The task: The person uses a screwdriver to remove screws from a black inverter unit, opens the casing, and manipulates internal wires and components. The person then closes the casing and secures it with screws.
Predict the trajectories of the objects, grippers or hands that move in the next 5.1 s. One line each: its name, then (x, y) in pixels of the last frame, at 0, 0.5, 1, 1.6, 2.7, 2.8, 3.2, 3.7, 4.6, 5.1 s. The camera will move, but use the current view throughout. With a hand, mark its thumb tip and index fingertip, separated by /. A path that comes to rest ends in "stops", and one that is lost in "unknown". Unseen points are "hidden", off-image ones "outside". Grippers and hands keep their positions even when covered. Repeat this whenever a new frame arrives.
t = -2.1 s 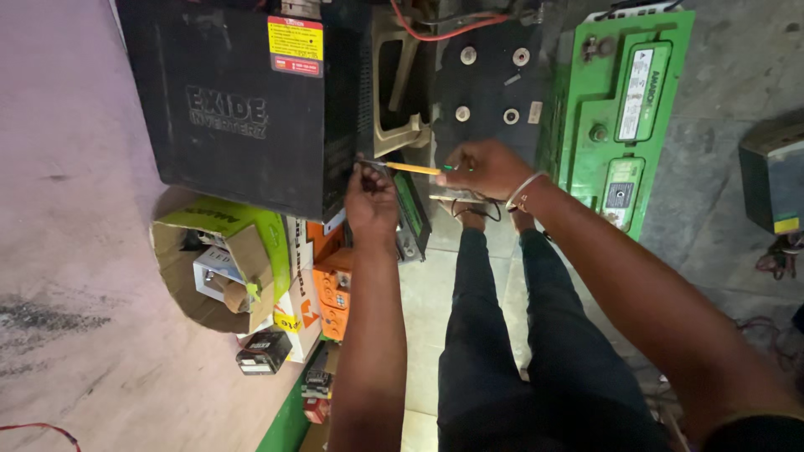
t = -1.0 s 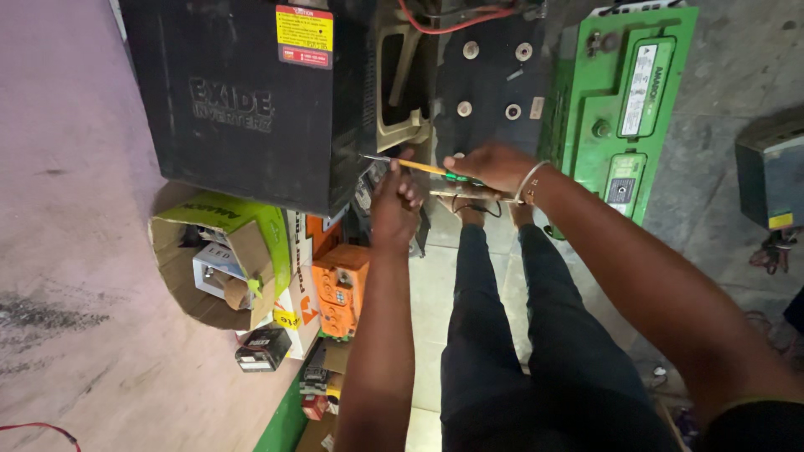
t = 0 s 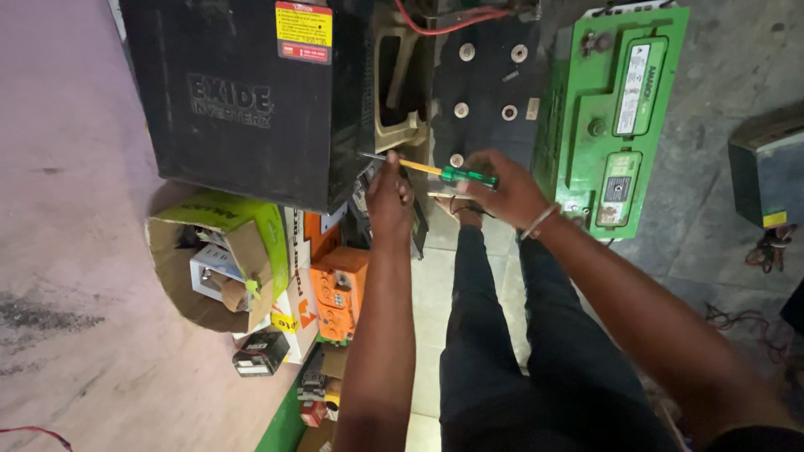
screwdriver with green handle and yellow shaft: (428, 169) (430, 162) (433, 176) (433, 179) (436, 170) (436, 174) (439, 172) (452, 175) (595, 343) (523, 381)
left hand: (390, 155)/(398, 162) (403, 148)/(405, 163) (407, 169)/(421, 170) (377, 166)/(384, 158) (365, 182)/(397, 204) (320, 188)/(359, 218) (285, 158)/(324, 180) (304, 145)/(340, 166) (428, 348)/(475, 317) (459, 362)/(509, 322)
right hand: (469, 189)/(473, 170) (468, 179)/(473, 161) (460, 169)/(464, 171) (457, 193)/(460, 177) (459, 184)/(460, 162) (459, 175)/(463, 174) (452, 189)/(452, 175) (466, 182)/(459, 175) (557, 371)/(571, 367) (528, 387)/(509, 371)

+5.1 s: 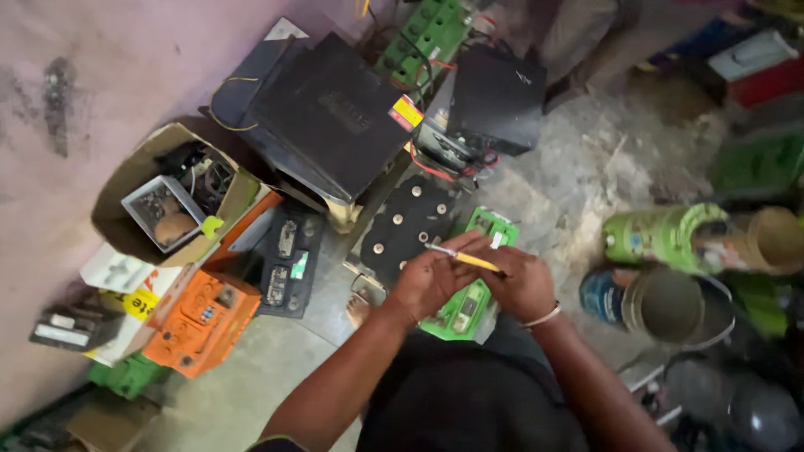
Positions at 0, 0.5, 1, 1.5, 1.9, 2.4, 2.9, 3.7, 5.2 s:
screwdriver with green handle and yellow shaft: (480, 262) (521, 220) (502, 175) (522, 163) (519, 158) (481, 141) (471, 138) (466, 147) (466, 145)
left hand: (447, 248)/(478, 233) (491, 226)/(494, 222) (468, 188)/(475, 182) (452, 155)/(458, 152) (446, 156)/(451, 156) (424, 135)/(422, 133) (421, 126)/(419, 126) (418, 128)/(415, 128) (425, 121)/(425, 119)
right hand: (480, 268)/(475, 256) (519, 228)/(513, 215) (523, 197)/(512, 171) (545, 182)/(526, 158) (533, 175)/(520, 152) (489, 157)/(485, 135) (479, 153)/(474, 134) (478, 150)/(474, 163) (479, 148)/(475, 164)

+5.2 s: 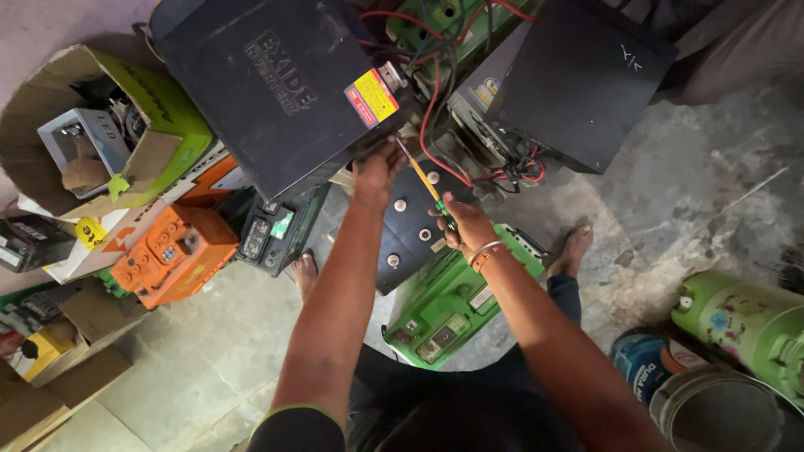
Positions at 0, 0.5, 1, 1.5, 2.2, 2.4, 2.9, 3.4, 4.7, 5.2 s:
left hand: (393, 139)/(395, 135) (394, 140)/(395, 135) (396, 139)/(394, 134) (398, 144)/(399, 135) (396, 142)/(397, 137) (407, 154)/(414, 152) (400, 151)/(401, 185) (369, 67)/(357, 99) stops
right hand: (444, 199)/(436, 214) (436, 201)/(432, 214) (443, 195)/(436, 210) (435, 202)/(438, 200) (445, 194)/(434, 205) (442, 199)/(437, 207) (434, 206)/(443, 190) (438, 205)/(437, 193) (453, 197)/(432, 196) (436, 202)/(437, 183)

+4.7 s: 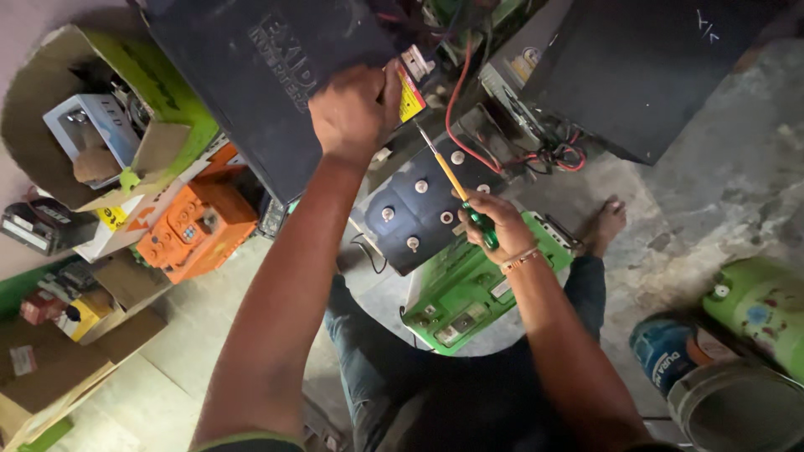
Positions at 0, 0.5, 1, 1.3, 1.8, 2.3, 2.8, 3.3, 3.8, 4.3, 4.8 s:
left hand: (395, 64)/(381, 95) (392, 62)/(378, 94) (423, 149)/(416, 158) (421, 125)/(420, 134) (416, 120)/(425, 111) (414, 124)/(430, 117) (418, 126)/(433, 116) (417, 123)/(433, 114) (417, 124)/(433, 116) (413, 123)/(429, 115) (440, 149)/(457, 157)
right hand: (479, 197)/(457, 193) (461, 200)/(462, 178) (470, 192)/(458, 197) (464, 197)/(460, 195) (466, 195)/(461, 188) (452, 207)/(453, 201) (461, 200)/(460, 196) (467, 193)/(462, 195) stops

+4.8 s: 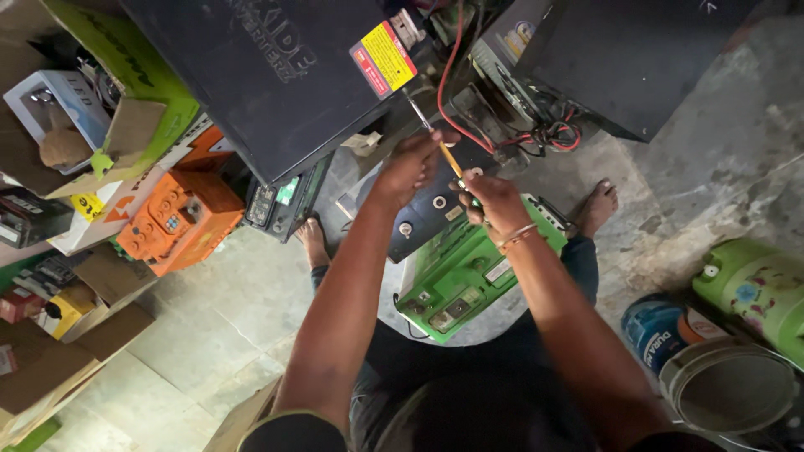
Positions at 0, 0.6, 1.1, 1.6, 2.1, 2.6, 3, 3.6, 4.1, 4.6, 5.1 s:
screwdriver with green handle and yellow shaft: (454, 164) (455, 159) (457, 158) (455, 162) (453, 160) (437, 162) (435, 166) (440, 165) (442, 165) stops
left hand: (437, 134)/(455, 143) (389, 24)/(373, 23) (414, 29)/(397, 21) (415, 33)/(401, 24) (405, 26)/(393, 19) (408, 27)/(397, 21) (406, 32)/(394, 25) (405, 31)/(392, 25) (405, 32)/(395, 22) stops
right hand: (467, 176)/(461, 190) (459, 186)/(462, 159) (471, 174)/(472, 152) (465, 181)/(474, 158) (450, 185)/(449, 181) (456, 177)/(442, 200) (455, 176)/(438, 201) (456, 177)/(447, 200) (450, 178)/(449, 202) (454, 181)/(447, 201) (442, 189)/(447, 173)

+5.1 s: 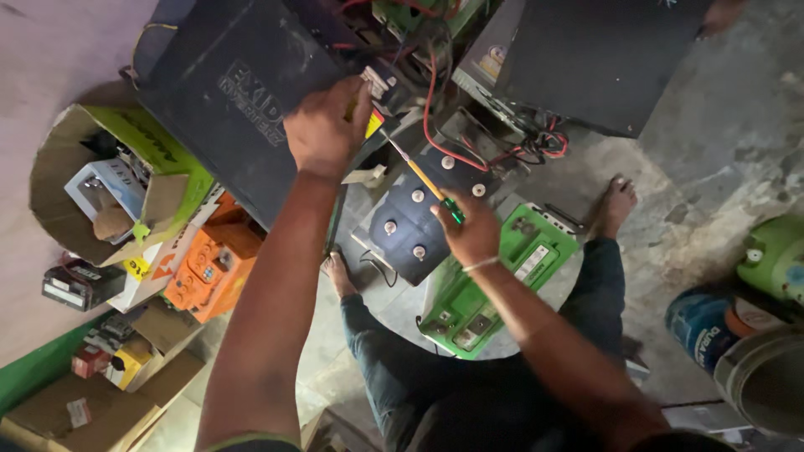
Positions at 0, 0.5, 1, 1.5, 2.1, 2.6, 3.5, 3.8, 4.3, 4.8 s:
screwdriver with green handle and yellow shaft: (432, 187) (432, 189) (430, 189) (429, 195) (476, 188) hidden hidden hidden (593, 367) (546, 347)
bunch of small dark screws: hidden hidden hidden hidden hidden hidden (440, 375) (437, 381) (455, 388) (473, 373)
left hand: (369, 88)/(360, 81) (375, 87)/(366, 83) (372, 87)/(362, 80) (372, 95)/(364, 89) (371, 101)/(362, 92) (399, 181)/(422, 175) (410, 377)/(465, 313) (403, 384)/(460, 315) (402, 352)/(486, 328) (429, 338)/(508, 317)
right hand: (431, 212)/(436, 197) (435, 209)/(441, 204) (433, 208)/(437, 187) (435, 214)/(436, 197) (490, 209)/(472, 205) (601, 298)/(595, 281) (542, 375)/(538, 351) (537, 382)/(530, 356) (538, 362)/(530, 332) (515, 352)/(508, 333)

